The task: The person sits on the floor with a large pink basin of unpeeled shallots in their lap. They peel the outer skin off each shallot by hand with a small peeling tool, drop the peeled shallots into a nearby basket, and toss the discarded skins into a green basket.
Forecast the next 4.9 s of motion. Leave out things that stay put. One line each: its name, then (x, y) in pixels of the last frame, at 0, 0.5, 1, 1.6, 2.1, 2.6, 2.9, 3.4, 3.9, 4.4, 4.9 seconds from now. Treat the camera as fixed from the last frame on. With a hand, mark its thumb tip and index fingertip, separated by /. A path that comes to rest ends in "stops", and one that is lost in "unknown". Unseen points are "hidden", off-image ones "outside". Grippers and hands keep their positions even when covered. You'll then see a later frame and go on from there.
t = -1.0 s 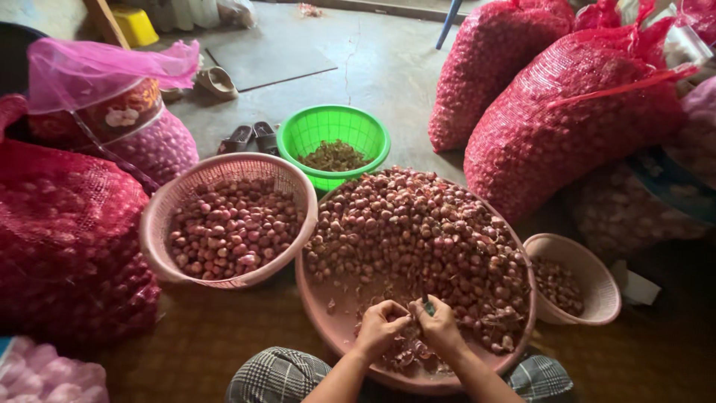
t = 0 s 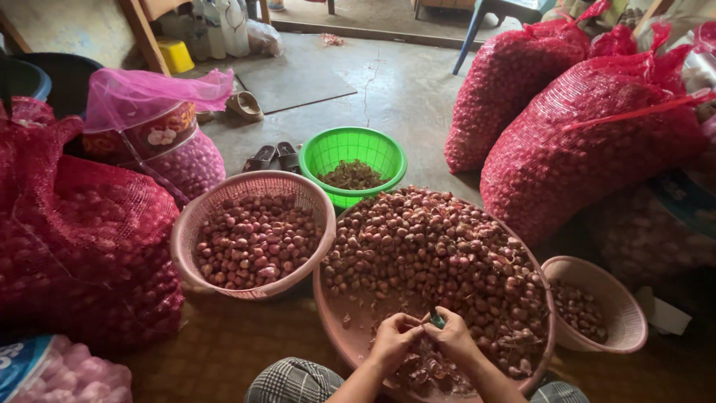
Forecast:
small green-handled peeling knife: (436, 319) (438, 328) (472, 313) (445, 325) (443, 324) (434, 347) (431, 338) (432, 339) (428, 339) stops
small red shallot: (424, 321) (425, 327) (400, 329) hidden hidden hidden hidden hidden hidden hidden hidden
small red shallot: hidden hidden (460, 306) (431, 329) (426, 326) (418, 323) (417, 319) stops
left hand: (424, 325)/(422, 322) (422, 326)/(423, 330) (414, 321)/(414, 330) (411, 329)/(413, 321) (418, 330)/(420, 326) (408, 322)/(408, 319) (408, 321)/(409, 315) (408, 321)/(408, 312) (407, 315)/(410, 315) (411, 321)/(412, 321) (412, 321)/(411, 320)
right hand: (424, 323)/(426, 324) (422, 330)/(424, 332) (459, 314)/(457, 309) (430, 328)/(436, 323) (427, 322)/(428, 328) (430, 331)/(421, 322) (430, 330)/(419, 319) (430, 324)/(421, 316) (426, 326)/(415, 315) (428, 333)/(420, 320) (425, 327)/(414, 318)

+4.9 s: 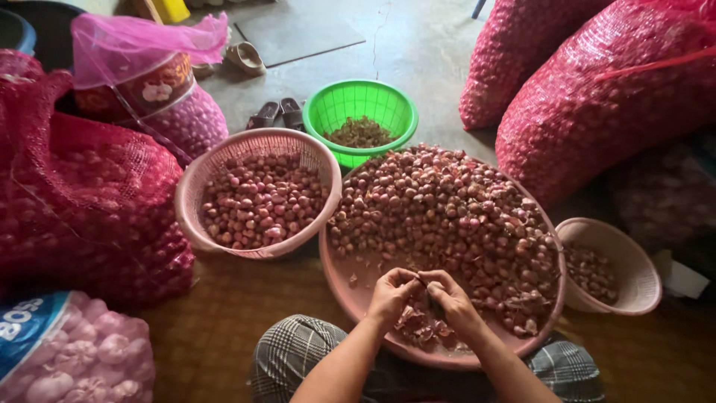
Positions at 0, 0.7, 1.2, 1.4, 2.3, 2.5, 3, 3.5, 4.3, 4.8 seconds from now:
small green-handled peeling knife: (434, 301) (443, 286) (467, 280) (499, 278) (445, 278) (441, 279) (429, 296) (426, 306) (437, 304) (444, 301)
small red shallot: (420, 280) (426, 276) (375, 250) hidden hidden hidden hidden hidden hidden hidden
small red shallot: hidden hidden hidden (489, 274) (429, 273) (426, 279) (416, 279) (413, 289) (423, 297) (429, 298)
left hand: (419, 280)/(418, 278) (422, 283)/(421, 279) (387, 245)/(376, 235) (328, 195)/(292, 170) (422, 290)/(422, 277) (422, 291)/(419, 278) (411, 282)/(408, 280) (411, 290)/(408, 288) (416, 297)/(417, 295) (417, 300)/(422, 304)
right hand: (432, 285)/(422, 277) (434, 284)/(428, 279) (452, 280)/(452, 280) (483, 284)/(481, 275) (430, 278)/(427, 277) (426, 280)/(424, 282) (424, 285)/(418, 277) (421, 298)/(415, 290) (423, 306)/(423, 292) (428, 297)/(427, 301)

